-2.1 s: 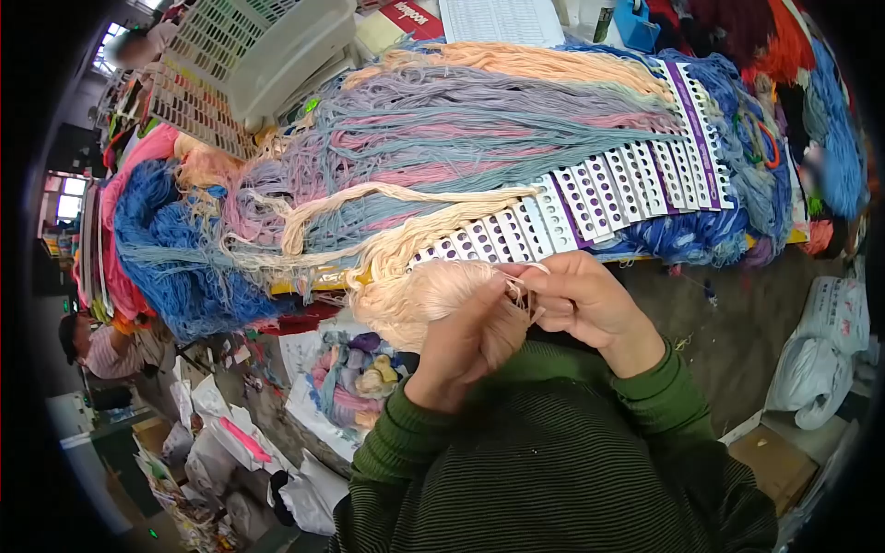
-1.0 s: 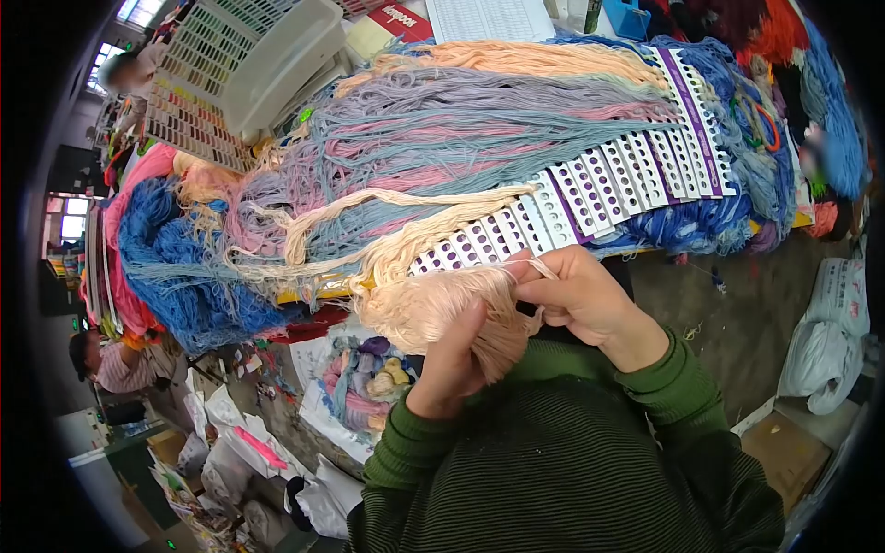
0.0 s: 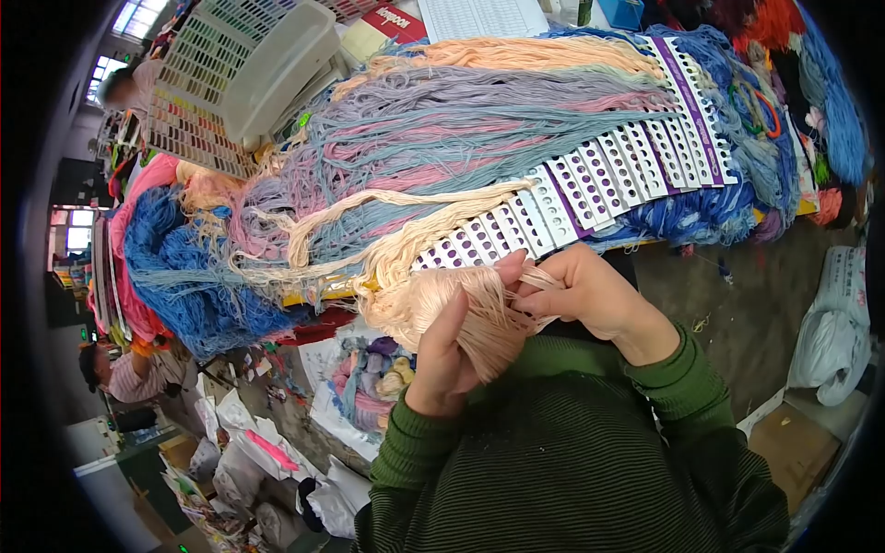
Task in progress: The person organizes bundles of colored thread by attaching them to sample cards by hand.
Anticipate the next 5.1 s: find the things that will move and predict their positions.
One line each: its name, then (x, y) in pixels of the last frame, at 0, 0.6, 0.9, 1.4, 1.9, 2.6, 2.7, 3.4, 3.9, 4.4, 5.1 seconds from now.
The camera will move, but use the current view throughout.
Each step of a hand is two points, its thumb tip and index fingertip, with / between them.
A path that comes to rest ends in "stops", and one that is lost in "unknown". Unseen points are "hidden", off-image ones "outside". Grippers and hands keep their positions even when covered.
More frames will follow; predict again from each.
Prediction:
large peach thread hank: (442, 304) (442, 304) (439, 306) (437, 303) (438, 301) (335, 353) (362, 325) (475, 198) (479, 181) (494, 182) (496, 204)
small bunch of peach threads: (539, 279) (536, 265) (534, 266) (527, 259) (525, 262) (757, 67) (771, 44) (641, 103) (642, 110) (625, 127) (534, 165)
left hand: (453, 282)/(517, 264) (468, 293)/(519, 261) (472, 292)/(517, 259) (483, 288)/(509, 262) (484, 282)/(511, 261) (284, 345)/(275, 335) (348, 274)/(344, 267) (561, 180)/(565, 177) (539, 170)/(539, 179) (527, 178)/(538, 163) (500, 153)/(510, 155)
right hand: (526, 306)/(512, 298) (531, 281)/(523, 284) (520, 290)/(507, 291) (528, 279)/(512, 281) (525, 279)/(515, 281) (802, 51)/(783, 34) (715, 42)/(695, 40) (574, 207)/(569, 169) (583, 183)/(578, 163) (590, 168)/(586, 154) (573, 170)/(564, 169)

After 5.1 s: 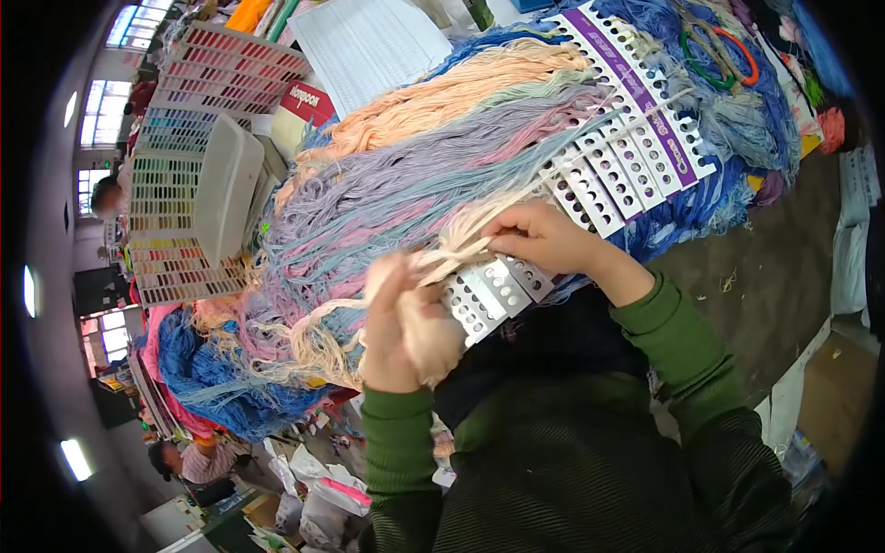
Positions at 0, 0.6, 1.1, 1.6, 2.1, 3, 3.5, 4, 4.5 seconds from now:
large peach thread hank: (415, 318) (380, 316) (334, 387) (292, 449) (345, 511) (360, 329) (412, 300) (314, 425) (390, 407)
small bunch of peach threads: (473, 224) (426, 271) (376, 304) (354, 283) stops
left hand: (404, 265)/(419, 257) (414, 277)/(414, 258) (260, 352)/(272, 340) (244, 521)/(239, 516) (310, 514)/(308, 510) (408, 310)/(406, 297) (450, 285)/(446, 277) (265, 425)/(269, 424) (382, 395)/(432, 356)
right hand: (491, 247)/(485, 244) (489, 241)/(478, 240) (496, 265)/(475, 237) (471, 284)/(446, 263) (387, 388)/(360, 372) (501, 257)/(495, 229) (507, 272)/(493, 226) (494, 275)/(481, 239) (446, 383)/(441, 387)

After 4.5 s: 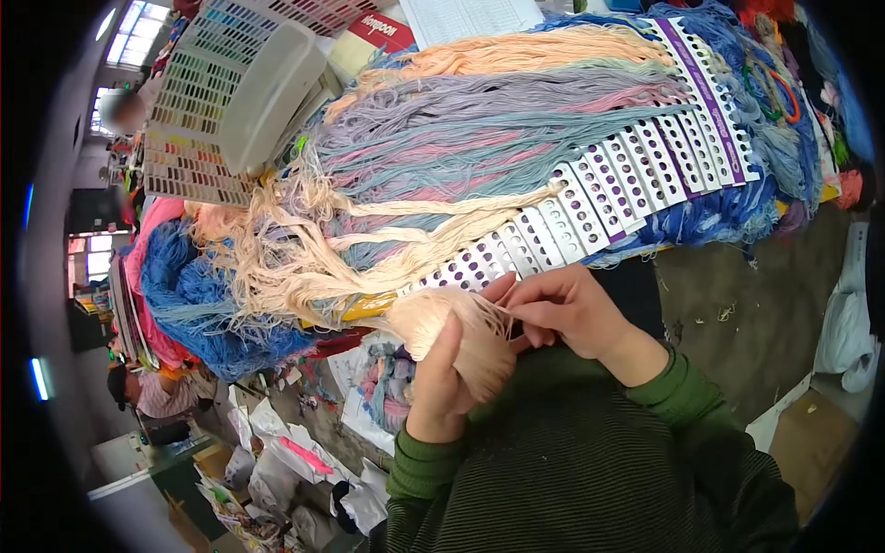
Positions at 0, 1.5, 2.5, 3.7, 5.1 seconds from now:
large peach thread hank: (449, 329) (454, 341) (452, 343) (462, 347) (463, 343)
small bunch of peach threads: (503, 307) (517, 315) (529, 311) (524, 308) (521, 313)
left hand: (452, 308)/(506, 278) (479, 331)/(515, 289) (481, 340)/(515, 295) (473, 348)/(507, 297) (477, 328)/(507, 299)
right hand: (520, 308)/(510, 314) (512, 324)/(510, 333) (508, 329)/(510, 338) (504, 328)/(502, 332) (527, 330)/(529, 336)

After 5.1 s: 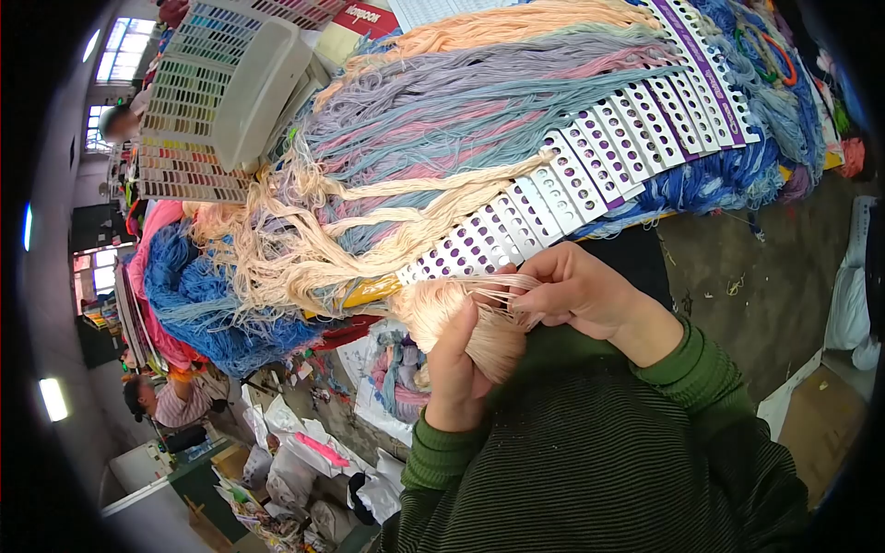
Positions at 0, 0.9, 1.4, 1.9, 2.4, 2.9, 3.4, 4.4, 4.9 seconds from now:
large peach thread hank: (456, 318) (426, 329) (425, 336) (422, 332) (395, 333) (366, 346) (482, 185) (503, 157) (516, 153)
small bunch of peach threads: (514, 283) (520, 286) (528, 278) (517, 287) (534, 303) (785, 32) (677, 50) (657, 75) (622, 97)
left hand: (469, 301)/(501, 270) (457, 320)/(509, 283) (455, 334)/(502, 287) (472, 326)/(508, 294) (394, 307)/(422, 324) (269, 338)/(277, 336) (584, 158)/(592, 168) (529, 138)/(544, 131) (572, 147)/(578, 147)
right hand: (521, 300)/(524, 307) (530, 295)/(518, 310) (504, 313)/(495, 315) (513, 313)/(512, 316) (595, 330)/(600, 339) unknown

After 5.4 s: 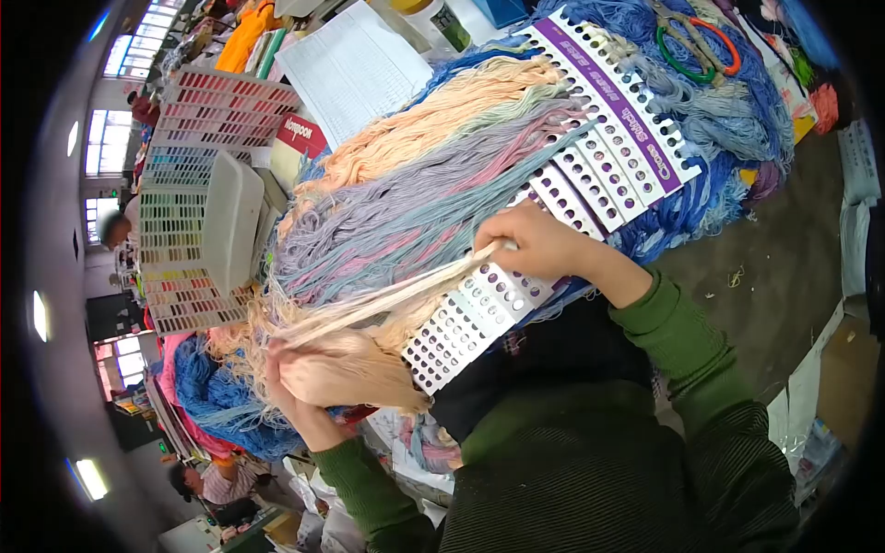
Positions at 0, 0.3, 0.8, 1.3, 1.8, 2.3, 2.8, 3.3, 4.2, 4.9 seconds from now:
large peach thread hank: (343, 373) (416, 313) (332, 407) (361, 444) (379, 419) (383, 420) (385, 425) (386, 427) (387, 432) (391, 425)
small bunch of peach threads: (387, 297) (372, 301) (371, 321) (369, 293) stops
left hand: (274, 352)/(282, 341) (464, 275)/(468, 268) (244, 389)/(249, 374) (337, 430)/(357, 408) (409, 407)/(441, 373) (430, 409)/(449, 378) (424, 409)/(437, 388) (416, 411)/(430, 396) (400, 428)/(440, 383) (416, 411)/(436, 385)
right hand: (497, 254)/(486, 253) (488, 246)/(481, 247) (496, 266)/(476, 240) (476, 298)/(472, 283) (443, 398)/(435, 399) (449, 409)/(441, 409) (445, 413)/(440, 411) (452, 404)/(440, 404) (436, 416)/(433, 416) (433, 412)/(426, 404)

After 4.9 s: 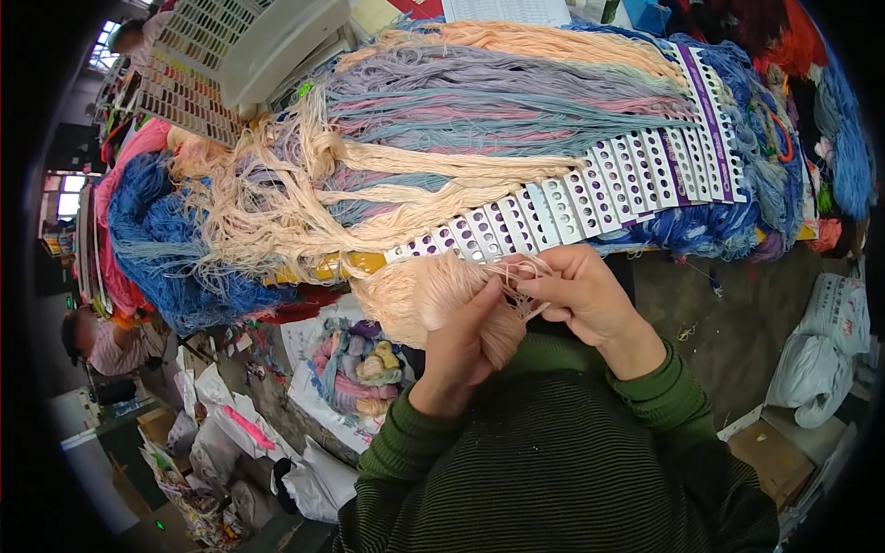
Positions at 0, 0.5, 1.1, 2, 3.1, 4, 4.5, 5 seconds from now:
large peach thread hank: (434, 296) (438, 294) (444, 300) (446, 299) (391, 297) (520, 170) (539, 161) (559, 159)
small bunch of peach threads: (528, 268) (533, 271) (536, 275) (530, 272) (595, 252) (722, 117) (718, 120) (731, 132)
left hand: (490, 281)/(518, 259) (483, 281)/(518, 269) (469, 279)/(521, 264) (487, 291)/(514, 265) (310, 274)/(312, 274) (615, 164)/(615, 171) (616, 163)/(619, 168) (594, 147)/(598, 143)
right hand: (526, 281)/(509, 274) (540, 280)/(535, 288) (534, 294)/(526, 296) (521, 292)/(513, 295) (736, 228)/(724, 210) (629, 154)/(631, 148) (638, 181)/(630, 157) (639, 166)/(642, 149)

